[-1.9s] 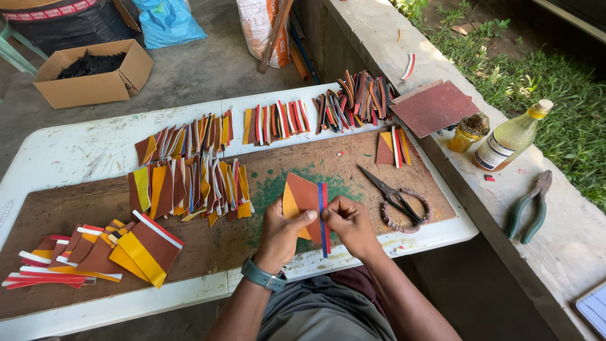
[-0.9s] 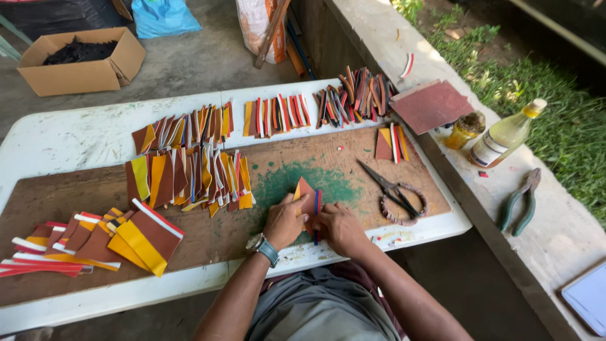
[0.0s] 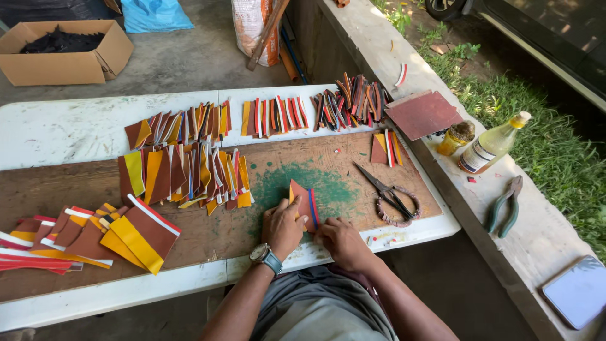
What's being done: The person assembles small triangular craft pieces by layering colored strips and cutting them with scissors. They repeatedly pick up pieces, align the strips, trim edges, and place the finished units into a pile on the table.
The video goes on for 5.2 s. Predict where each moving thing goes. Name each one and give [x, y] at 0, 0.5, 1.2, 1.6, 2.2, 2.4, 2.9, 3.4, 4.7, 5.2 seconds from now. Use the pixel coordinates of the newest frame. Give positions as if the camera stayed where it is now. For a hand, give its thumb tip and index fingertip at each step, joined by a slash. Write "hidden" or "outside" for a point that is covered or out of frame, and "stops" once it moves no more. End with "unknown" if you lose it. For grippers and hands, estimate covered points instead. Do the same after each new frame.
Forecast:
brown and yellow panel with blue-red trim: [304, 205] [303, 210] [306, 211] [299, 217] [316, 210] [333, 229] [321, 208] [324, 213] [318, 221] [318, 223]
scissors with wrapped handles: [388, 194] [388, 194] [388, 194] [388, 194] [388, 194] [388, 194] [390, 207] [351, 239] [349, 248] [349, 249]
left hand: [307, 220]/[300, 197] [308, 223]/[300, 201] [308, 226]/[298, 197] [295, 213]/[286, 195] [292, 195]/[317, 193] [327, 207]/[337, 198] [325, 190]/[327, 184] [341, 190]/[342, 153] [335, 200]/[344, 157] [337, 202]/[344, 159]
right hand: [324, 238]/[321, 237] [311, 201]/[309, 201] [318, 191]/[315, 184] [326, 196]/[330, 177] [337, 230]/[341, 217] [342, 232]/[345, 217] [396, 230]/[402, 221] [345, 252]/[344, 251] [337, 251]/[339, 249] [336, 247]/[338, 251]

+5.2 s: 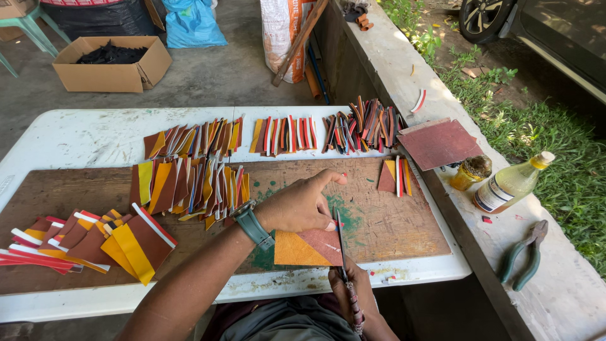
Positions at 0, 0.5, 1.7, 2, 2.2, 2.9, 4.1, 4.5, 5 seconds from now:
brown and yellow panel with blue-red trim: [309, 246] [273, 228] [296, 212] [191, 220] [154, 241] [164, 235] hidden hidden hidden
scissors with wrapped handles: [346, 275] [373, 242] [399, 233] stops
left hand: [330, 227]/[342, 182] [295, 179]/[330, 176] [268, 223]/[290, 217] [181, 224]/[181, 210] [149, 238]/[149, 222] [178, 247]/[163, 222] [414, 201]/[410, 179] [393, 193]/[394, 176] [391, 190]/[389, 183]
right hand: [331, 272]/[333, 276] [367, 250]/[377, 248] [315, 213]/[320, 213] [322, 234]/[322, 235] [332, 237]/[331, 237] [345, 246]/[345, 233] [421, 231]/[421, 219] [421, 208]/[426, 190] [419, 205]/[417, 186]

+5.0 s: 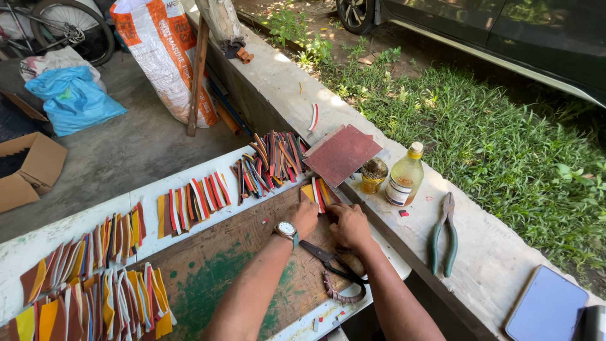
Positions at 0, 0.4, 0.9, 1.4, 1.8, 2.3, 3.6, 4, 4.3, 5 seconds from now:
brown and yellow panel: [309, 196] [307, 193] [286, 195] [237, 308] [251, 287] [222, 327] [212, 308] [209, 311] [202, 307] [181, 310]
red and white strip: [318, 195] [315, 191] [278, 188] [248, 307] [254, 298] [225, 338] [227, 311] [223, 313] [218, 307] [250, 286]
brown and yellow panel with yellow strip: [325, 194] [324, 193] [314, 195] [284, 197] [247, 249] stops
left hand: [313, 215]/[310, 208] [315, 201]/[317, 201] [278, 193]/[280, 191] outside/[231, 305] [250, 298]/[233, 283] [219, 327]/[218, 312] [203, 324]/[202, 300] [189, 331]/[196, 305] [206, 333]/[196, 302] [182, 338]/[186, 313]
right hand: [335, 226]/[327, 207] [329, 217]/[327, 201] [320, 218]/[317, 204] [306, 199]/[300, 189] [274, 258]/[266, 246] outside [224, 312]/[224, 305] [220, 313]/[222, 307] [225, 325]/[222, 319] [257, 313]/[253, 301]

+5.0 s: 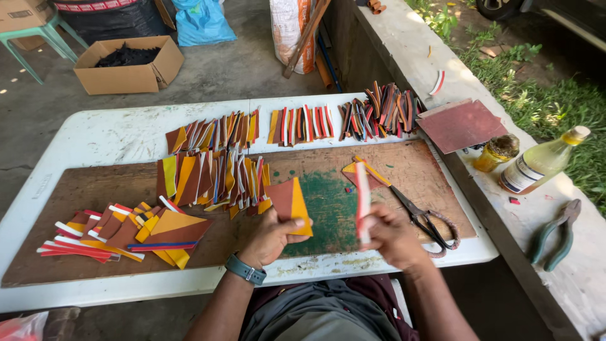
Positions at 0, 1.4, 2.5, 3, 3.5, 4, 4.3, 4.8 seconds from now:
brown and yellow panel: [289, 205] [305, 208] [308, 209] [306, 214] [305, 216] [308, 224] [308, 230] [308, 229]
red and white strip: [363, 204] [328, 209] [327, 211] [332, 217] [327, 214] [324, 224] [330, 239] [328, 236]
left hand: [300, 220]/[301, 205] [321, 237]/[322, 216] [320, 232]/[320, 222] [320, 230]/[320, 214] [321, 232]/[320, 218] [319, 231]/[318, 212] [322, 233]/[321, 220] [319, 230]/[321, 221]
right hand: [369, 225]/[364, 215] [333, 242]/[331, 227] [325, 236]/[331, 237] [333, 233]/[333, 227] [331, 235]/[332, 229] [324, 237]/[329, 238] [331, 235]/[330, 230] [332, 230]/[331, 231]

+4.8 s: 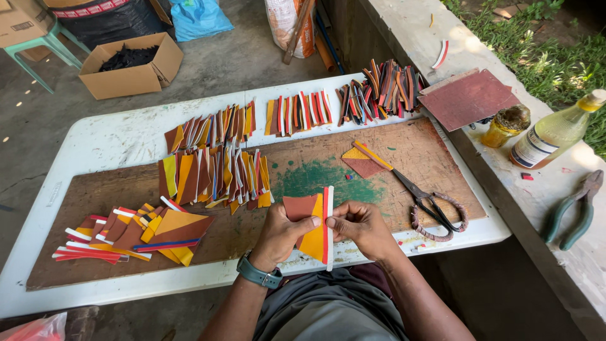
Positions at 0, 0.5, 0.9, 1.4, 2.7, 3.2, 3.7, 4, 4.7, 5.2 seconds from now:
brown and yellow panel: [307, 222] [312, 239] [320, 239] [318, 238] [321, 217] [317, 222] stops
red and white strip: [328, 227] [329, 237] [337, 240] [333, 239] [341, 217] [327, 220] [331, 224] stops
left hand: [317, 222]/[319, 213] [316, 220]/[319, 209] [325, 215]/[326, 206] [323, 211]/[320, 202] [331, 219]/[315, 195] [322, 217]/[313, 192] [324, 236]/[315, 197] stops
right hand: [331, 221]/[331, 221] [327, 228]/[331, 231] [339, 213]/[337, 210] [337, 210]/[334, 209] [342, 217]/[341, 218] [340, 222]/[336, 217] [331, 206]/[329, 204] [329, 205]/[326, 203] [331, 211]/[330, 209] [332, 217]/[329, 214]

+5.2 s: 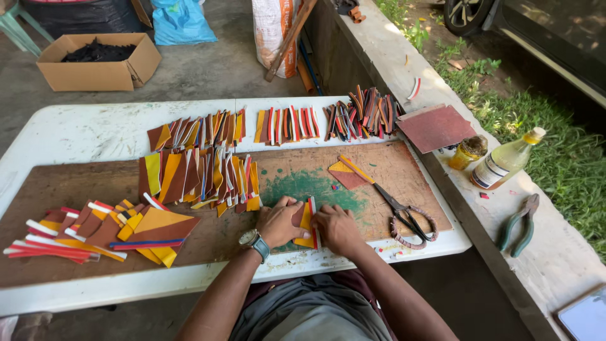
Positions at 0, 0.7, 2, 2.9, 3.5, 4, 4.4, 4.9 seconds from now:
scissors with wrapped handles: [401, 211] [401, 211] [402, 214] [342, 234] [343, 231] [344, 234] stops
brown and yellow panel: [303, 224] [301, 217] [302, 219] [315, 210] stops
red and white strip: [315, 223] [313, 217] [312, 207] [336, 175] [332, 179] [336, 178] stops
left hand: [309, 235]/[300, 198] [308, 234]/[295, 187] [307, 211]/[305, 205] [331, 179]/[326, 166] [331, 180]/[323, 156] [333, 180]/[326, 155] stops
right hand: [315, 218]/[313, 215] [325, 233]/[324, 234] [390, 228]/[392, 221] [325, 234]/[327, 233] [327, 230]/[331, 236] stops

